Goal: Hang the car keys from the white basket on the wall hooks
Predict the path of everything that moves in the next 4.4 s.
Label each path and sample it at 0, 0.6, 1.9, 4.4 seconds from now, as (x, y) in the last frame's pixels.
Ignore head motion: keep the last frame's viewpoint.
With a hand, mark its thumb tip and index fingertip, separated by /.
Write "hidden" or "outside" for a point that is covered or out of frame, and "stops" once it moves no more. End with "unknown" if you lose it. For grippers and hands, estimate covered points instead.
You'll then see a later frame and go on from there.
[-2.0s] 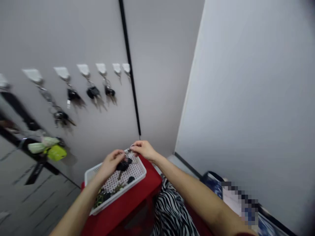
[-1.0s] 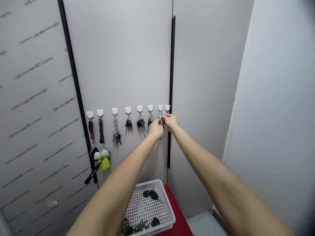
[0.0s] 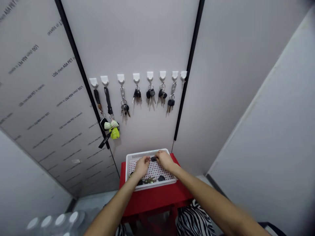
small pair of black keys: (153, 159) (161, 152) hidden (183, 92)
left hand: (149, 161)/(151, 158) (159, 154)/(162, 150) (162, 119)/(163, 112) unknown
right hand: (158, 158)/(155, 159) (162, 146)/(160, 147) unknown

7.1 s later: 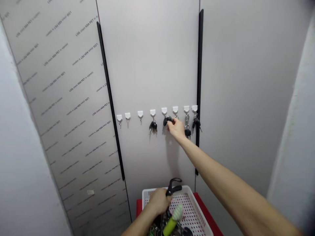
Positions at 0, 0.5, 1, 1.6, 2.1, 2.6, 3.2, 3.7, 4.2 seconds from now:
black key fob with brown braided strap: (152, 199) (156, 206) (160, 213) stops
keychain with green charms and black strap: (173, 215) (175, 219) (178, 222) stops
black keys with long silver key: (153, 126) (153, 126) (153, 126) (156, 125) (152, 117) (161, 122) (166, 194) hidden hidden
key bunch with large black heads: (167, 122) (170, 170) hidden hidden hidden hidden hidden hidden hidden
black keys on round ring: (177, 125) (177, 125) (177, 125) (177, 125) (177, 125) (177, 121) (175, 197) hidden hidden
black keys with long metal clasp: (188, 131) (188, 131) (188, 131) (186, 126) (183, 126) (182, 122) (178, 200) hidden hidden
small pair of black keys: (196, 123) (196, 123) (196, 123) (196, 123) (196, 123) (196, 123) (196, 123) (196, 123) (199, 117)
left hand: (169, 197)/(169, 198) (173, 200)/(170, 198) (158, 132)/(149, 127) (156, 127)/(155, 128) (149, 116)/(150, 117) (157, 120)/(159, 121) (162, 192)/(164, 194) (165, 207)/(169, 208) (157, 211)/(160, 209)
right hand: (169, 122)/(167, 121) (176, 169)/(171, 171) (186, 170)/(179, 166) (189, 124)/(188, 125) (181, 116)/(180, 115) (181, 114)/(180, 117) (177, 189)/(174, 192) (190, 153)/(186, 152) (201, 121)/(199, 120)

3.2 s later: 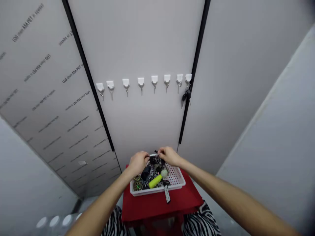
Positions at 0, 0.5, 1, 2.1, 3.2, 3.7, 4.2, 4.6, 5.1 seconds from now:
small pair of black keys: (187, 96) (187, 96) (193, 86) (200, 79) (195, 83) (166, 141) (165, 163) hidden hidden
left hand: (148, 158)/(150, 159) (150, 169)/(154, 169) (143, 172)/(146, 170) (143, 173)/(145, 172) (143, 173)/(145, 172) (142, 172)/(144, 170) (136, 152)/(137, 160) (117, 98)/(125, 120) (124, 116)/(130, 135)
right hand: (161, 155)/(158, 157) (177, 124)/(174, 123) (193, 90)/(191, 91) (200, 73)/(203, 75) (201, 80)/(197, 82) (171, 137)/(171, 139) (163, 157)/(166, 161) (151, 93)/(147, 115) (143, 112)/(144, 130)

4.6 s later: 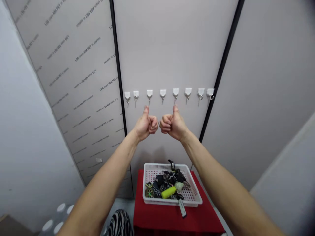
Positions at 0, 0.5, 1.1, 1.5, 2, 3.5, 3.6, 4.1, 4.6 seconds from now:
black key fob with brown braided strap: (158, 182) (158, 182) (158, 182) (160, 178) (157, 167) (127, 121) (127, 120) (128, 120) (130, 120)
left hand: (147, 106)/(152, 126) (150, 122)/(153, 139) (157, 183)/(161, 173) (160, 185)/(160, 175) (154, 172)/(156, 165) (128, 115)/(129, 117) (128, 115)/(128, 116) (127, 115)/(128, 116) (130, 121)/(130, 119)
right hand: (177, 104)/(171, 123) (167, 120)/(166, 137) (167, 182)/(166, 175) (177, 179)/(176, 180) (179, 177)/(175, 176) (125, 107)/(124, 109) (125, 106)/(123, 108) (125, 107)/(124, 110) (128, 111)/(127, 116)

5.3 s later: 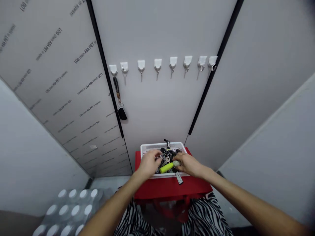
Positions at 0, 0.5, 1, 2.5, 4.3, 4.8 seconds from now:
keychain with green charms and black strap: (170, 167) (175, 164) (171, 160) (151, 141) (127, 109) (130, 114)
left hand: (159, 158)/(161, 153) (172, 166)/(172, 164) (168, 164)/(171, 159) (143, 143)/(144, 137) (125, 80)/(127, 83) (127, 97)/(125, 92)
right hand: (178, 167)/(172, 162) (174, 151)/(171, 153) (180, 160)/(180, 162) (168, 121)/(167, 120) (125, 72)/(125, 74) (136, 93)/(135, 93)

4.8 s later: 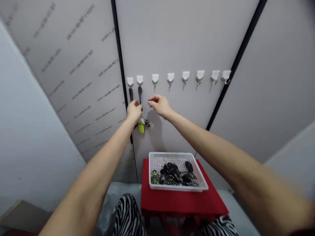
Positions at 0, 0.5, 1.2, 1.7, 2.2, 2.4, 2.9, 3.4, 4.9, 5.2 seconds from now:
black keys with long silver key: hidden hidden (164, 161) (163, 159) (165, 151) (163, 148) (161, 144) (159, 143) (154, 96) (154, 96)
left hand: (141, 107)/(139, 102) (166, 172)/(168, 163) (165, 162)/(166, 159) (164, 162)/(166, 158) (163, 146)/(164, 145) (161, 142)/(162, 142) (160, 139)/(159, 139) (158, 140)/(158, 137) (151, 123)/(152, 116) (164, 163)/(166, 159)
right hand: (149, 104)/(148, 104) (175, 174)/(170, 169) (174, 168)/(168, 161) (171, 160)/(169, 160) (167, 151)/(166, 150) (166, 150)/(166, 147) (164, 145)/(163, 145) (162, 143)/(161, 144) (166, 118)/(163, 115) (179, 167)/(176, 168)

